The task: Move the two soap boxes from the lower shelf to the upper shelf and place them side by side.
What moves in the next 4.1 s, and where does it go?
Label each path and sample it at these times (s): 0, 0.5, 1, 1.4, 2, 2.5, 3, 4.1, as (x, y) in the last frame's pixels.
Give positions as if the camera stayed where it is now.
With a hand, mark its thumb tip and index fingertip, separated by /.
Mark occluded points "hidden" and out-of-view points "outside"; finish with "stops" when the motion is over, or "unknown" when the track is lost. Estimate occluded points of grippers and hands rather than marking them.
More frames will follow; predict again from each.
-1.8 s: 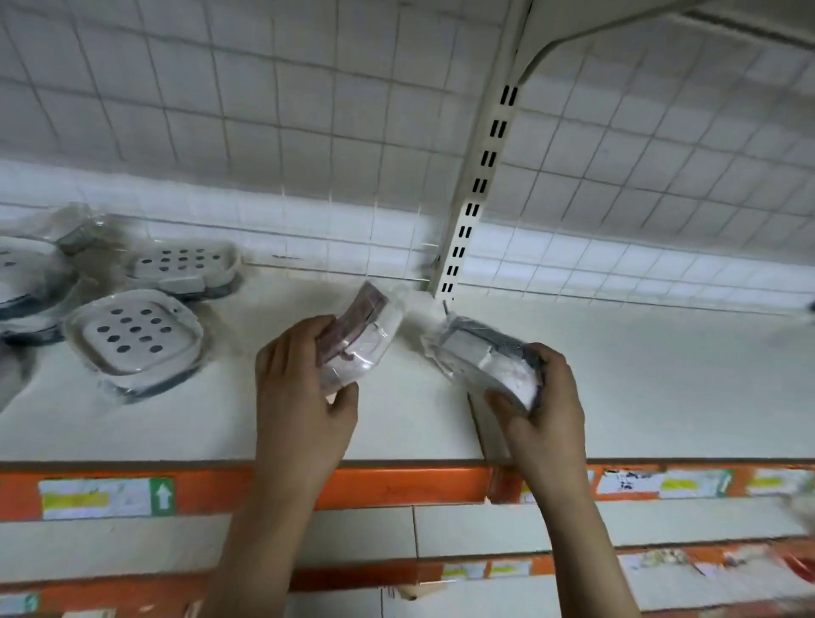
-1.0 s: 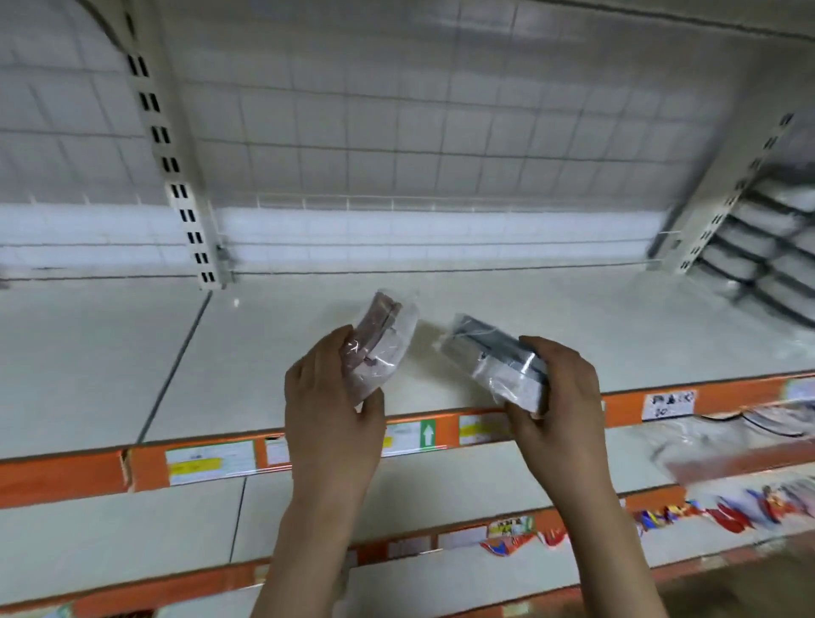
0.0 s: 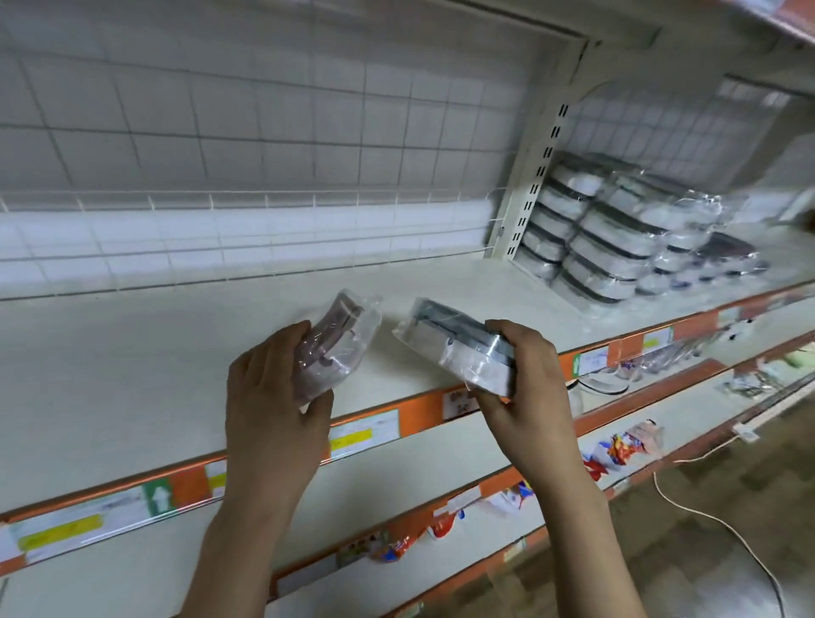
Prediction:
pink-lidded soap box: (336, 344) (561, 335) (637, 302) (723, 304) (796, 287) (790, 236) (744, 223) (752, 222)
blue-lidded soap box: (458, 345) (642, 329) (700, 313) (759, 310) (812, 292) (799, 250) (729, 217) (671, 208)
left hand: (316, 392)/(302, 330) (543, 376)/(561, 319) (623, 336)/(627, 280) (722, 333)/(705, 287) (795, 311)/(788, 271) (778, 260)/(791, 226) (733, 249)/(749, 214) (738, 251)/(764, 212)
right hand: (478, 379)/(487, 321) (664, 366)/(678, 308) (714, 343)/(740, 291) (770, 335)/(796, 294) outside outside (740, 231)/(753, 204) (707, 207)/(696, 188)

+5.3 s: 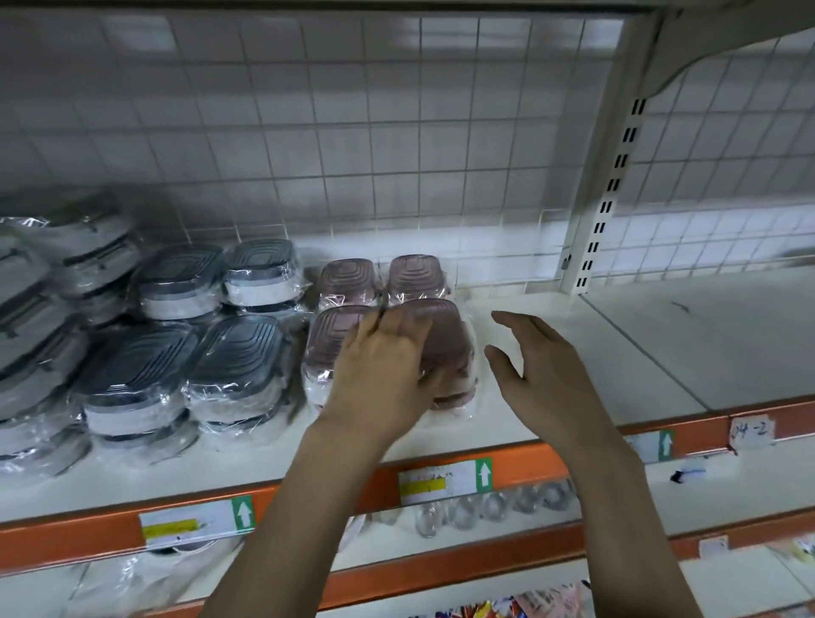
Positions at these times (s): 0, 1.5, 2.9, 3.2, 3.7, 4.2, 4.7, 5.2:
left hand: (450, 358)/(433, 302) outside unknown
right hand: (491, 346)/(491, 308) outside unknown

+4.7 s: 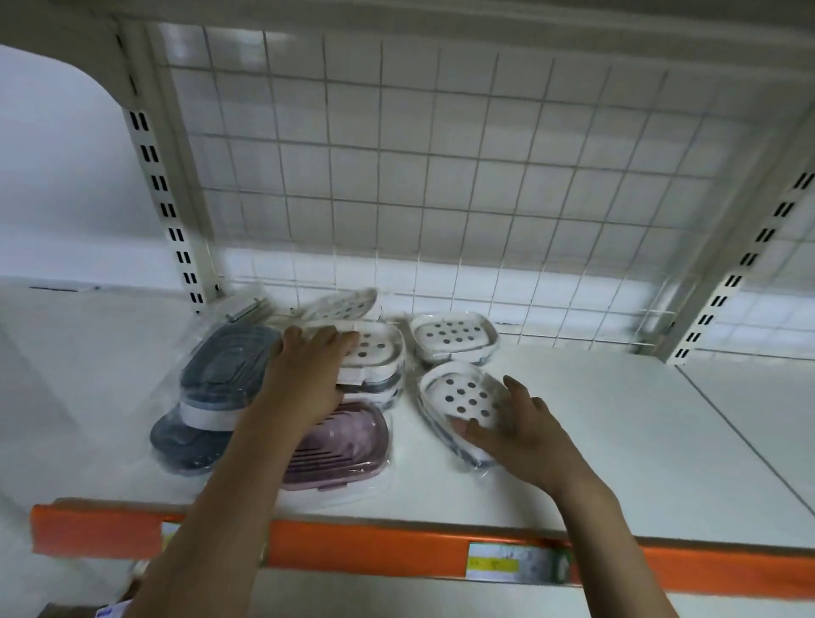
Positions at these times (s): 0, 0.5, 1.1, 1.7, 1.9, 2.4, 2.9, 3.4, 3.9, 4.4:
blue-lidded soap box: (363, 350) (379, 348) (657, 359) outside outside outside outside outside outside outside
blue-lidded soap box: (463, 408) (492, 421) (738, 444) outside outside outside outside outside outside outside
left hand: (338, 379)/(356, 324) (355, 366)/(372, 327) (641, 388)/(695, 355) outside outside outside outside outside outside outside
right hand: (453, 420)/(499, 377) (485, 440)/(537, 381) (750, 474)/(773, 416) outside outside outside outside outside outside outside

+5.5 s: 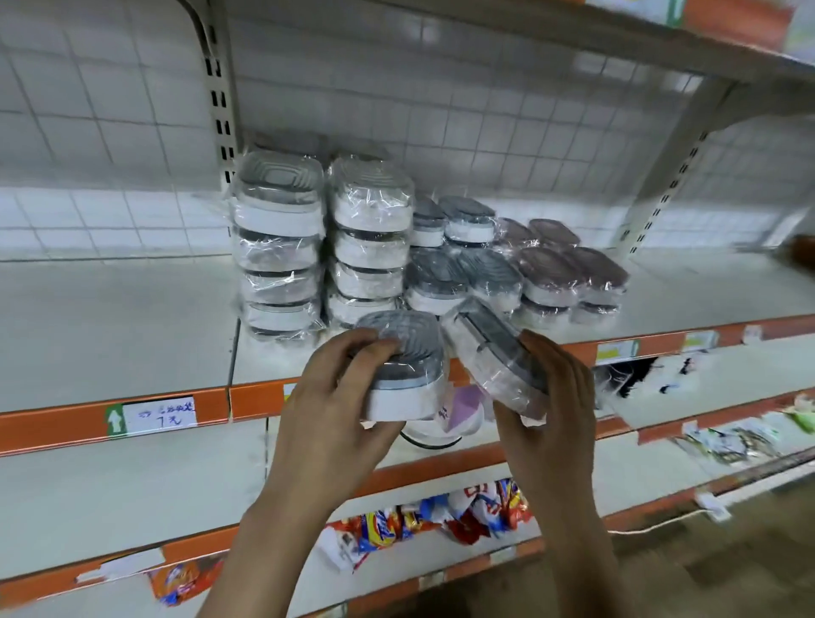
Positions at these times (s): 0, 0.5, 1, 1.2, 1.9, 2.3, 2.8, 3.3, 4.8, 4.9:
blue-lidded soap box: (401, 364) (517, 278) (456, 259) (455, 253) (448, 257) (448, 257) hidden hidden hidden hidden
blue-lidded soap box: (497, 357) (587, 274) (517, 249) (519, 247) (530, 246) hidden hidden hidden hidden hidden
left hand: (403, 405)/(394, 338) (509, 311)/(510, 264) (465, 315)/(448, 268) (462, 299)/(443, 266) (437, 318)/(426, 316) (64, 475)/(64, 464) outside outside unknown
right hand: (488, 388)/(526, 334) (575, 304)/(607, 257) (504, 284)/(504, 246) (504, 275)/(497, 249) (490, 293)/(491, 262) (186, 402)/(184, 363) outside outside unknown

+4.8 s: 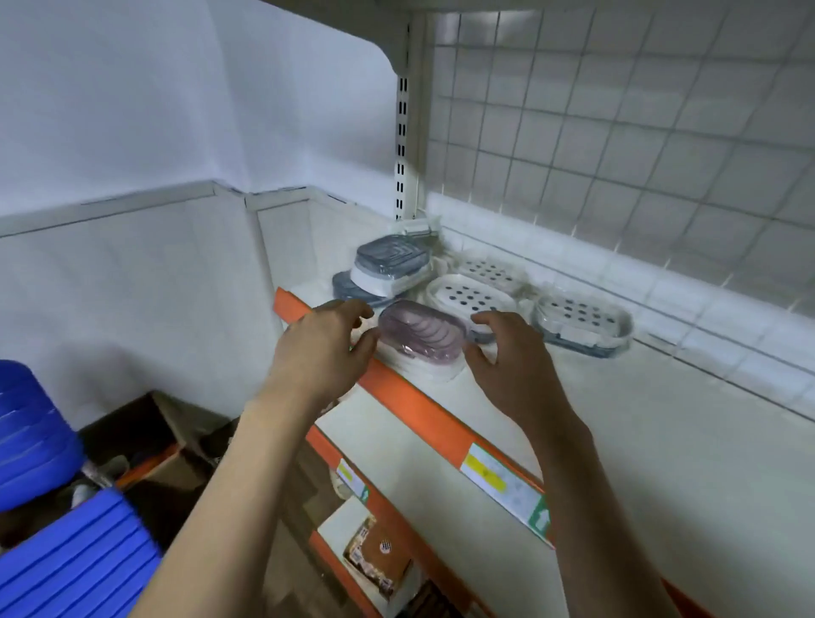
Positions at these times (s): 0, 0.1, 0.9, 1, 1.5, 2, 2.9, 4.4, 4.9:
green-lidded soap box: (416, 231) (416, 231) (424, 232) (425, 232) (428, 232) (422, 228) (415, 175) (598, 385) (704, 473)
green-lidded soap box: (490, 275) (490, 275) (490, 275) (490, 275) (484, 273) (487, 268) (511, 238) (757, 514) outside
left hand: (374, 325)/(370, 309) (370, 300)/(367, 288) (424, 224)/(421, 201) (427, 230)/(421, 206) (422, 252)/(417, 231) (431, 241)/(420, 219) (436, 204)/(434, 171) (633, 461)/(607, 376) (760, 574)/(687, 450)
right hand: (469, 349)/(473, 324) (463, 328)/(469, 303) (487, 258)/(511, 253) (488, 257)/(515, 255) (481, 270)/(523, 265) (478, 270)/(531, 256) (513, 242)/(557, 222) (735, 552)/outside outside

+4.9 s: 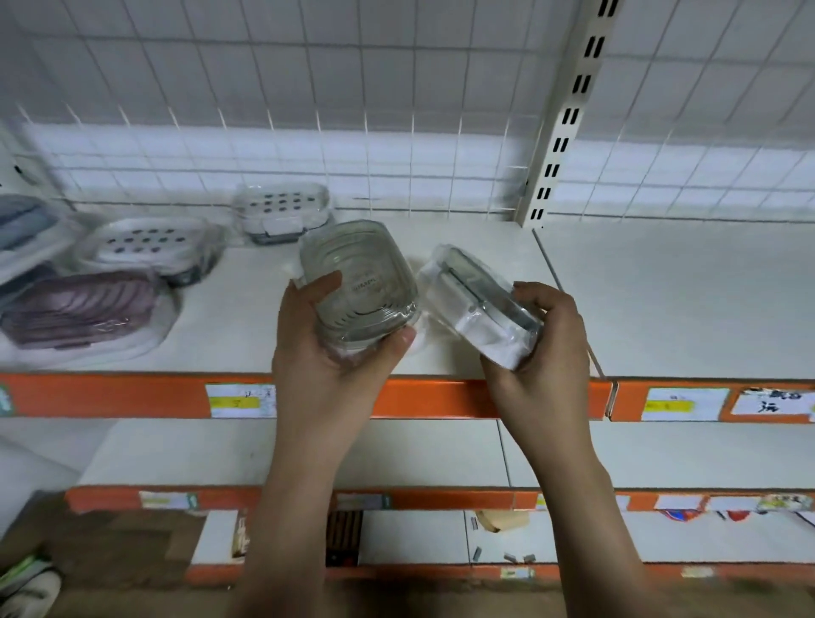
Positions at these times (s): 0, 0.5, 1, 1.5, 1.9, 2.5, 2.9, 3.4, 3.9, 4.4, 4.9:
green-lidded soap box: (358, 283) (393, 274) (724, 300) (794, 306) outside outside outside outside outside outside outside
green-lidded soap box: (481, 306) (509, 298) (802, 297) outside outside outside outside outside outside outside outside
left hand: (409, 332)/(344, 272) (445, 314)/(377, 264) (755, 339)/(733, 288) outside/(794, 295) outside outside outside outside outside outside outside
right hand: (492, 342)/(515, 289) (519, 333)/(534, 278) (792, 327)/outside outside outside outside outside outside outside outside outside

